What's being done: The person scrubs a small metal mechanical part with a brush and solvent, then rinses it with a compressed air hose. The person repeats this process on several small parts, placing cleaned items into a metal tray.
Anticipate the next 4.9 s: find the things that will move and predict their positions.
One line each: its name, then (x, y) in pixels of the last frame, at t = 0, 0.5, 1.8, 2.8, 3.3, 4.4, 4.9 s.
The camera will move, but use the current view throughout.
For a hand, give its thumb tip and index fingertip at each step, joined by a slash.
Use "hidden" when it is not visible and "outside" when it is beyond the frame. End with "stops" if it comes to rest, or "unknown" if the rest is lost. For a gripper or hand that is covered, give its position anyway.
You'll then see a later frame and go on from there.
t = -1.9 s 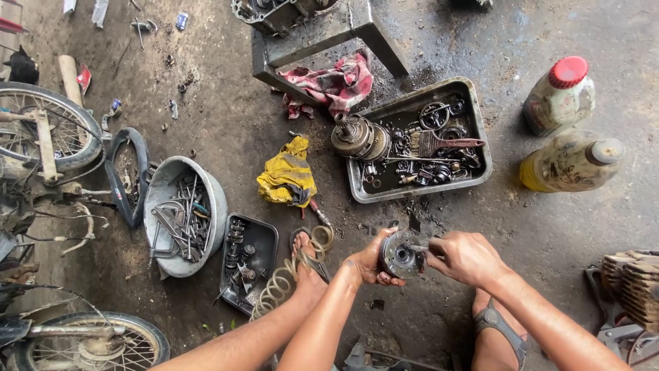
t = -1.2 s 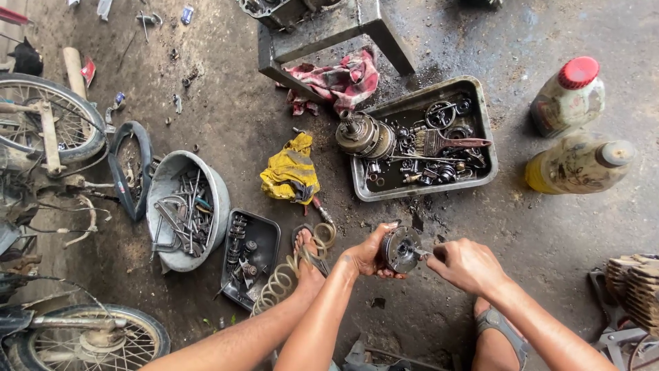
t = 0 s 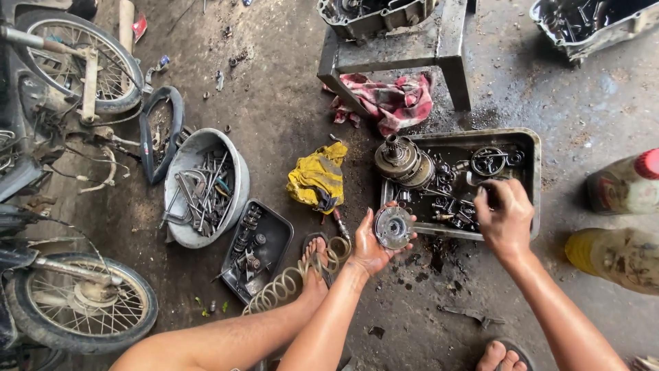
round metal clutch disc: (393, 227) (385, 222) (411, 214) (409, 215) (404, 215) (414, 216) (416, 207)
paintbrush with reddish handle: (488, 187) (433, 201) (435, 224) (438, 225) (433, 221) (448, 214) (434, 228)
left hand: (370, 210)/(392, 202) (365, 209)/(378, 200) (402, 192)/(411, 189) (399, 190)/(409, 188) (394, 190)/(405, 196) (399, 199)/(411, 200) (406, 187)/(419, 194)
right hand: (483, 190)/(483, 185) (425, 212)/(423, 199) (435, 224)/(427, 221) (444, 228)/(430, 222) (440, 225)/(427, 220) (438, 220)/(434, 206) (422, 231)/(416, 221)

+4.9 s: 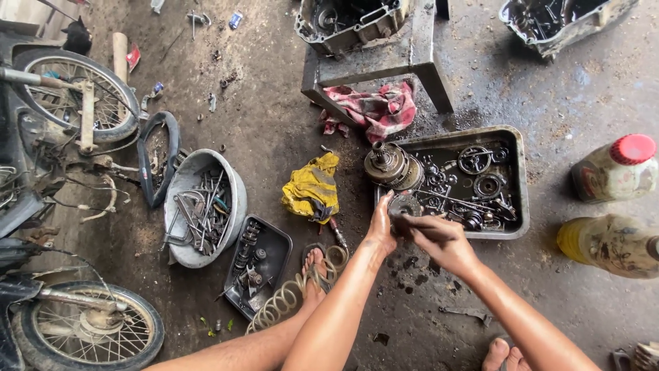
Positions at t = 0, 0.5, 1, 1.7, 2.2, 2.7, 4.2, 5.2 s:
round metal clutch disc: (405, 210) (405, 217) (398, 213) (394, 214) (393, 218) (380, 211) (396, 205) (388, 211)
paintbrush with reddish handle: (420, 229) (444, 213) (427, 240) (427, 226) (428, 217) (424, 209) (422, 236) (429, 208)
left hand: (392, 192)/(407, 198) (392, 201)/(407, 202) (387, 200)/(400, 194) (383, 206)/(395, 194) (380, 207)/(399, 199) (359, 201)/(375, 190) (378, 196)/(396, 188) (371, 199)/(384, 192)
right hand: (409, 233)/(402, 224) (429, 215)/(427, 204) (418, 232)/(411, 223) (433, 229)/(421, 222) (411, 224)/(409, 215) (417, 212)/(417, 202) (415, 242)/(402, 236) (422, 213)/(416, 207)

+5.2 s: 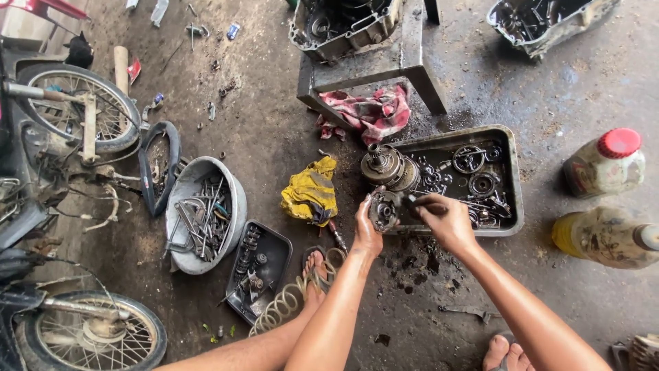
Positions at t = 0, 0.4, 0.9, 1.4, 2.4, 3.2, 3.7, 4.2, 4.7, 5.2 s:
round metal clutch disc: (385, 210) (381, 209) (390, 207) (393, 204) (399, 216) (394, 236) (389, 227) (423, 188) (439, 155) (432, 154)
paintbrush with reddish handle: (425, 206) (407, 218) (412, 224) (414, 227) (438, 214) (415, 239) (411, 254) (440, 262) (448, 265) (447, 262)
left hand: (369, 199)/(381, 192) (365, 195)/(375, 184) (365, 203)/(381, 184) (376, 196)/(392, 179) (385, 201)/(401, 197) (389, 213)/(394, 224) (370, 217)/(386, 204) (434, 201)/(433, 172) (435, 174)/(459, 156) (464, 225)/(479, 215)
right hand: (418, 212)/(412, 205) (410, 224)/(412, 226) (405, 236)/(398, 225) (410, 228)/(404, 231) (435, 223)/(427, 216) (413, 262)/(409, 257) (406, 253)/(398, 259) (435, 265)/(427, 257) (437, 266)/(433, 259) (437, 263)/(434, 254)

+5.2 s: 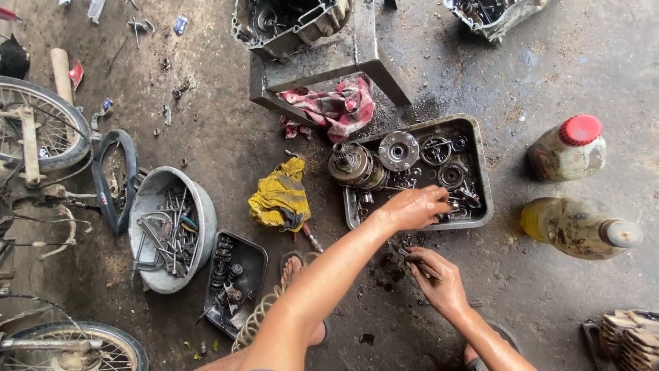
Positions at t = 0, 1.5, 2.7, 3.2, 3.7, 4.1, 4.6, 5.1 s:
paintbrush with reddish handle: (420, 264) (399, 229) (401, 219) (390, 232) (421, 234) (475, 231) (436, 226) (380, 215)
small dark metal gear: (443, 213) (371, 209) (379, 220) (373, 221) (372, 205) hidden hidden hidden
small cylindrical metal bushing: hidden hidden hidden hidden hidden (429, 210) (379, 191) (352, 215)
left hand: (435, 221)/(449, 209) (370, 201)/(385, 205) (372, 202)/(386, 191) (351, 198)/(385, 205) (377, 209)/(380, 203) (434, 216)/(434, 195) (380, 195)/(381, 179) (356, 212)/(349, 205)
right hand: (411, 266)/(406, 257) (379, 233)/(378, 226) (387, 221)/(386, 216) (381, 240)/(375, 230) (412, 231)/(416, 224) (472, 225)/(480, 222) (425, 223)/(430, 217) (375, 215)/(376, 212)

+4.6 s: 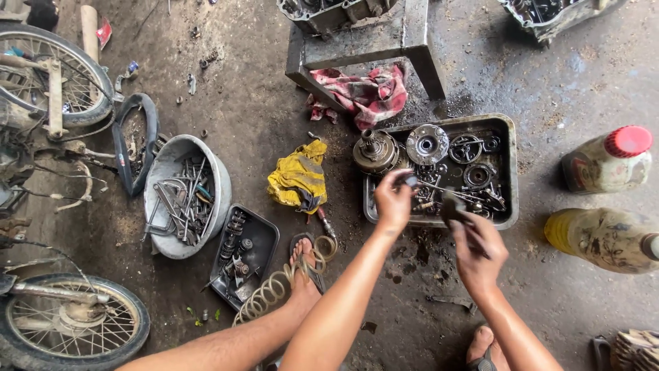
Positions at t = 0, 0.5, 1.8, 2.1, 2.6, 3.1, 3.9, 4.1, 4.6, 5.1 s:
paintbrush with reddish handle: (463, 224) (403, 208) (431, 209) (417, 216) (411, 218) (438, 227) (439, 259) (440, 256) (478, 238) (471, 241)
small cylindrical metal bushing: (410, 181) (375, 203) (393, 200) (390, 200) (377, 201) (389, 187) (396, 190) stops
small irregular silver metal part: hidden hidden hidden hidden hidden hidden (495, 197) (482, 185) (450, 210) (452, 215)
left hand: (407, 187)/(411, 171) (377, 201)/(371, 193) (394, 202)/(391, 195) (393, 207)/(390, 187) (384, 200)/(384, 202) (378, 194)/(390, 182) (490, 203)/(501, 191) (484, 185)/(483, 179) (449, 201)/(456, 189) (445, 216)/(450, 209)
right hand: (452, 219)/(459, 214) (397, 207)/(399, 204) (413, 209)/(412, 202) (404, 220)/(402, 213) (408, 224)/(404, 213) (428, 230)/(428, 220) (424, 255)/(427, 247) (426, 254)/(427, 241) (462, 220)/(458, 219) (451, 231)/(453, 231)

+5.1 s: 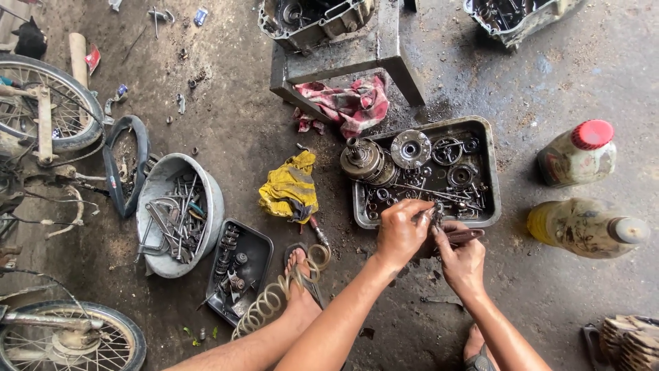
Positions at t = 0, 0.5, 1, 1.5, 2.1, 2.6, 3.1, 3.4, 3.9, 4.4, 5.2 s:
paintbrush with reddish handle: (454, 237) (459, 245) (473, 253) (475, 254) (466, 252) (465, 224) (451, 190) stops
thin metal scraper blade: (441, 300) (441, 300) (441, 300) (441, 300) (441, 300) (441, 300) (441, 300) (441, 300) (469, 293) (445, 277) (460, 273)
small irregular silver metal part: (436, 213) (439, 219) (452, 229) (452, 229) (437, 232) (413, 244) (412, 233) (417, 235) (424, 251) (429, 262) (409, 251)
left hand: (429, 215)/(434, 208) (428, 217)/(429, 210) (422, 244)/(431, 234) (431, 262)/(431, 259) (420, 237)/(420, 226) (410, 234)/(407, 221) (402, 234)/(405, 220) (408, 237)/(404, 214) (418, 254)/(432, 235) (423, 252)/(436, 236) (425, 260)/(414, 236)
right hand: (436, 229)/(439, 229) (441, 233)/(442, 238) (455, 238)/(454, 240) (455, 239)/(454, 240) (447, 244)/(446, 247) (450, 218)/(460, 227) (461, 295)/(463, 282) (471, 309)/(467, 300) (453, 293)/(449, 300) (453, 293)/(446, 267) (455, 276)/(457, 272)

